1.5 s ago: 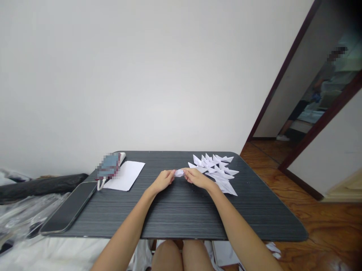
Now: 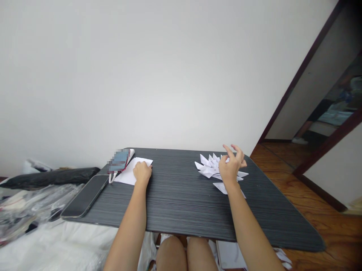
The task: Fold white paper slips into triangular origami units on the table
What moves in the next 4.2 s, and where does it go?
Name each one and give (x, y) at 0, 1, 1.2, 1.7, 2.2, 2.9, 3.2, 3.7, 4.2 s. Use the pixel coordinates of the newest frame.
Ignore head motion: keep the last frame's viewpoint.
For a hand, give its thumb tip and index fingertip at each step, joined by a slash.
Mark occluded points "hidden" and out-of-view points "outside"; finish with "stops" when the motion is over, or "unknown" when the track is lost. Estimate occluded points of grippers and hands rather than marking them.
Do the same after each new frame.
white paper slip: (133, 171) (134, 170) (134, 170) (176, 173) (187, 165) (193, 159) (188, 166) (181, 169) (188, 176)
left hand: (151, 165)/(146, 165) (151, 165)/(147, 166) (148, 164)/(146, 166) (170, 159)/(172, 161) (175, 161)/(178, 163) (178, 161)/(185, 166) (177, 160)/(180, 164) (177, 163)/(177, 161) (184, 169)/(183, 167)
right hand: (227, 158)/(223, 146) (215, 159)/(209, 153) (214, 159)/(208, 154) (201, 158)/(192, 161) (192, 165)/(189, 165) (199, 160)/(198, 156) (195, 165)/(190, 159) (192, 177)/(183, 165) (190, 167)/(191, 163)

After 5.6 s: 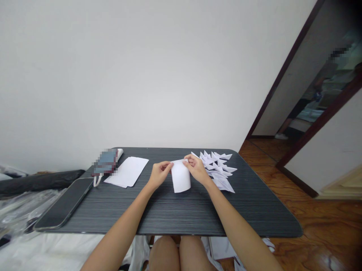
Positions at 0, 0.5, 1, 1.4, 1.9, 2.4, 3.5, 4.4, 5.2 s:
white paper slip: (181, 175) (178, 172) (171, 167) (174, 171) (165, 167) (175, 171) (179, 168) (179, 166) (178, 169)
left hand: (173, 165)/(174, 169) (170, 163)/(171, 167) (162, 158)/(164, 161) (170, 164)/(174, 156) (161, 158)/(161, 162) (168, 161)/(167, 166) (172, 161)/(175, 161) (171, 160)/(176, 158) (172, 163)/(174, 159)
right hand: (183, 162)/(184, 161) (183, 163)/(181, 167) (178, 170)/(179, 174) (178, 169)/(178, 173) (182, 165)/(181, 172) (182, 163)/(181, 167) (181, 165)/(177, 165) (185, 165)/(180, 164) (181, 165)/(177, 158)

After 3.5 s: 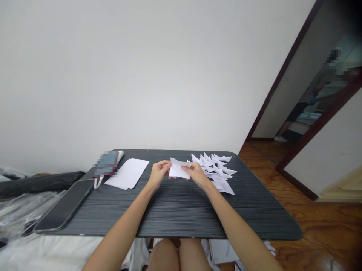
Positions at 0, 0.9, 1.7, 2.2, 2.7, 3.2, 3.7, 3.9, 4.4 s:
white paper slip: (179, 169) (180, 168) (179, 171) (184, 177) (182, 170) stops
left hand: (173, 163)/(175, 163) (172, 162)/(176, 160) (172, 165)/(175, 161) (178, 173)/(180, 171) (175, 166)/(176, 163) (177, 166)/(181, 169) (178, 169)/(181, 167) stops
right hand: (182, 167)/(178, 167) (186, 167)/(181, 166) (182, 167)/(178, 160) (181, 169)/(178, 170) (183, 167)/(179, 165) (187, 168)/(180, 165) (186, 168)/(179, 166) (186, 168)/(179, 167) (193, 164)/(183, 161)

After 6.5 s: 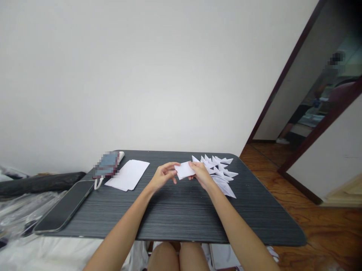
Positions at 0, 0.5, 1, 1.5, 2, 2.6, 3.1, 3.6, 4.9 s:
left hand: (178, 172)/(181, 165) (176, 169)/(177, 170) (178, 170)/(179, 169) (180, 172)/(181, 169) (179, 172)/(181, 165) (177, 170)/(179, 168) (174, 167)/(179, 168) (174, 166)/(177, 172) (178, 170)/(179, 173)
right hand: (188, 161)/(186, 168) (186, 164)/(183, 158) (185, 166)/(185, 168) (184, 167)/(186, 169) (183, 172)/(182, 157) (184, 174)/(180, 162) (183, 172)/(178, 173) (183, 170)/(177, 167) (183, 171)/(180, 171)

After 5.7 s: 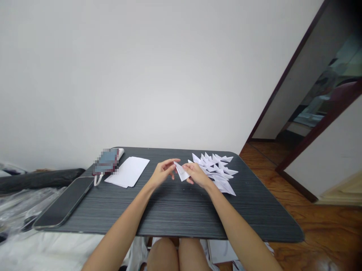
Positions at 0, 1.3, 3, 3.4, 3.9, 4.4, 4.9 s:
white paper slip: (182, 172) (176, 174) (175, 177) (175, 179) stops
left hand: (176, 165)/(179, 160) (175, 164)/(174, 166) (174, 183)/(176, 182) (169, 186)/(172, 185) (167, 177)/(166, 181) (167, 180)/(174, 178) (168, 188)/(170, 187)
right hand: (182, 165)/(181, 173) (176, 167)/(177, 168) (179, 181)/(178, 183) (181, 184)/(179, 186) (183, 178)/(183, 181) (184, 180)/(179, 180) (187, 187)/(183, 185)

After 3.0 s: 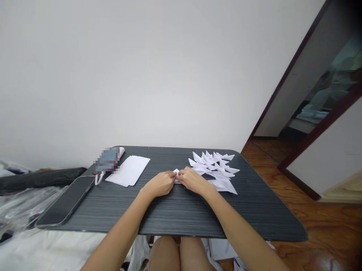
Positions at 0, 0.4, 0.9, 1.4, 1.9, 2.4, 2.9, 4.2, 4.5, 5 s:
left hand: (175, 182)/(177, 181) (170, 185)/(173, 184) (168, 176)/(167, 180) (168, 179)/(175, 177) (169, 187)/(171, 186) (176, 179)/(173, 174) (174, 179)/(173, 182) (176, 185)/(180, 180) (169, 185)/(169, 185) (167, 179)/(168, 173)
right hand: (180, 180)/(179, 182) (182, 183)/(180, 185) (184, 177)/(184, 180) (185, 179)/(180, 179) (189, 186)/(184, 184) (180, 179)/(182, 174) (183, 178)/(182, 180) (185, 187)/(180, 180) (193, 186)/(191, 187) (176, 181)/(177, 176)

